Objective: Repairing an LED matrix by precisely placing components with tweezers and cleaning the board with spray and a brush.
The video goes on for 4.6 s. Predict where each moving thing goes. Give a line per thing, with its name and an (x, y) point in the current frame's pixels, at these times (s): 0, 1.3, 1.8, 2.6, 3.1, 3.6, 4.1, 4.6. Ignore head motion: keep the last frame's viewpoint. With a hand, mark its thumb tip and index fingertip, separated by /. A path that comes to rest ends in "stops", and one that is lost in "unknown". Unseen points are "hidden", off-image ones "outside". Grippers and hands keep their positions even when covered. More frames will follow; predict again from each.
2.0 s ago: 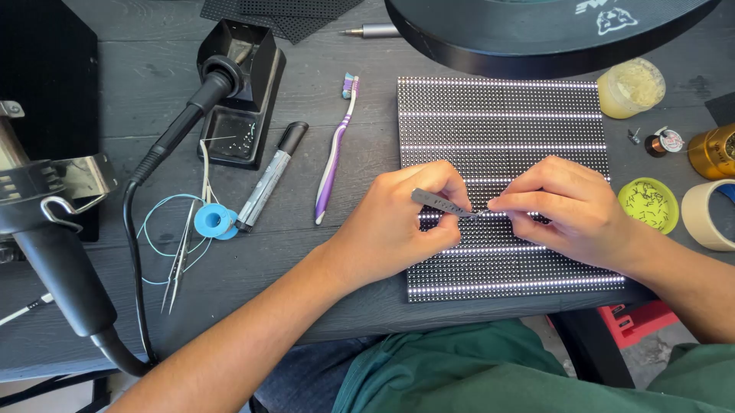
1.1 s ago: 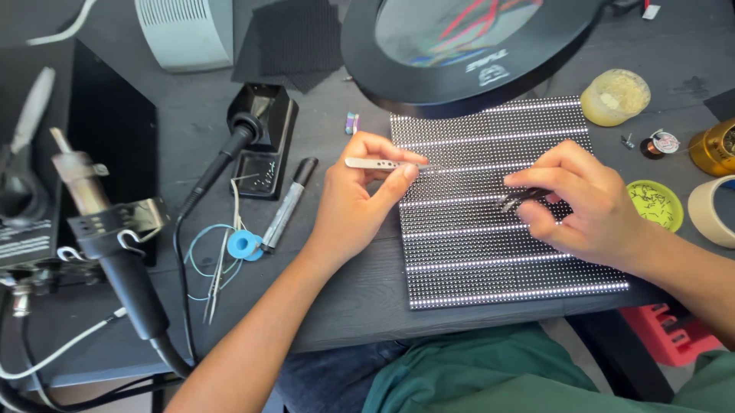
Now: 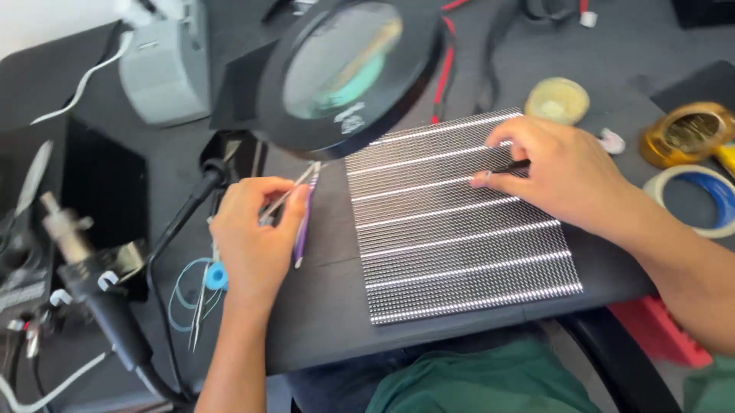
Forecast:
silver tweezers: (289, 193) (325, 217) (325, 217) (325, 217) (325, 217) (293, 224) (339, 202) (356, 234)
black curved-tip tweezers: (512, 169) (466, 192) (460, 194) (457, 196) (461, 199) (463, 216) (434, 224) (435, 220)
purple and white toothbrush: (304, 220) (337, 235) (334, 232) (309, 212) (287, 226) stops
left hand: (299, 190)/(292, 193) (311, 242)/(331, 230) (316, 243)/(329, 226) (294, 223)/(296, 205) (277, 243)/(276, 238) (290, 235)/(285, 235) (346, 199)/(337, 199) (362, 230)/(366, 225)
right hand: (478, 185)/(493, 147) (465, 196)/(457, 183) (464, 198)/(453, 187) (458, 203)/(447, 189) (461, 212)/(447, 192) (471, 216)/(450, 207) (441, 223)/(425, 217) (439, 217)/(424, 214)

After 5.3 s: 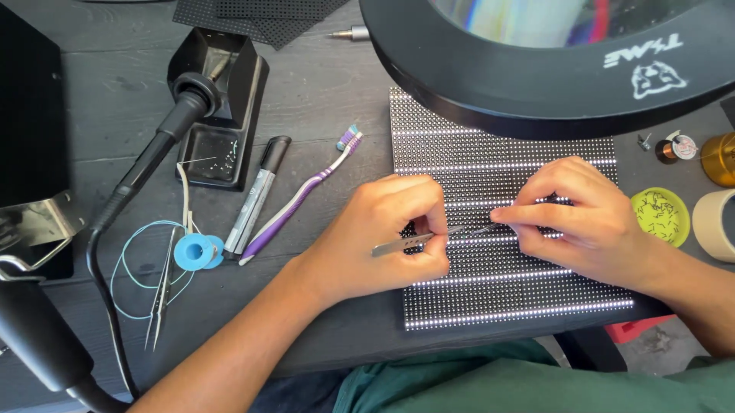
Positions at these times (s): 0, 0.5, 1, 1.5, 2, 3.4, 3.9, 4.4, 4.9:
silver tweezers: (418, 240) (419, 242) (421, 242) (420, 242) (421, 243) (421, 245) (431, 248) (449, 252) (425, 249)
black curved-tip tweezers: (505, 224) (499, 222) (500, 222) (499, 223) (500, 223) (507, 226) (521, 230) (542, 235) (512, 225)
left hand: (433, 238)/(429, 240) (435, 247)/(427, 243) (433, 244)/(431, 243) (434, 245)/(432, 244) (435, 243)/(431, 241) (439, 242)/(442, 244) (452, 242)/(452, 242) (468, 248)/(469, 249) (446, 248)/(444, 250)
right hand: (509, 215)/(495, 213) (505, 215)/(489, 215) (506, 216)/(489, 213) (505, 216)/(487, 212) (504, 217)/(488, 213) (507, 229)/(490, 214) (527, 230)/(518, 224) (540, 235)/(536, 228) (514, 225)/(497, 216)

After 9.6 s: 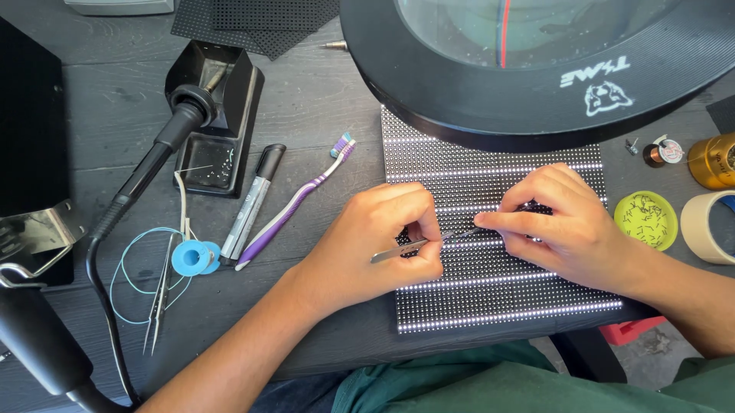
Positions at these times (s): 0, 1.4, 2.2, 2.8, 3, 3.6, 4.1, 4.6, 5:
left hand: (427, 245)/(422, 247) (430, 249)/(426, 251) (430, 249)/(426, 251) (429, 252)/(427, 251) (429, 252)/(427, 251) (451, 230)/(448, 233) (430, 238)/(426, 235) stops

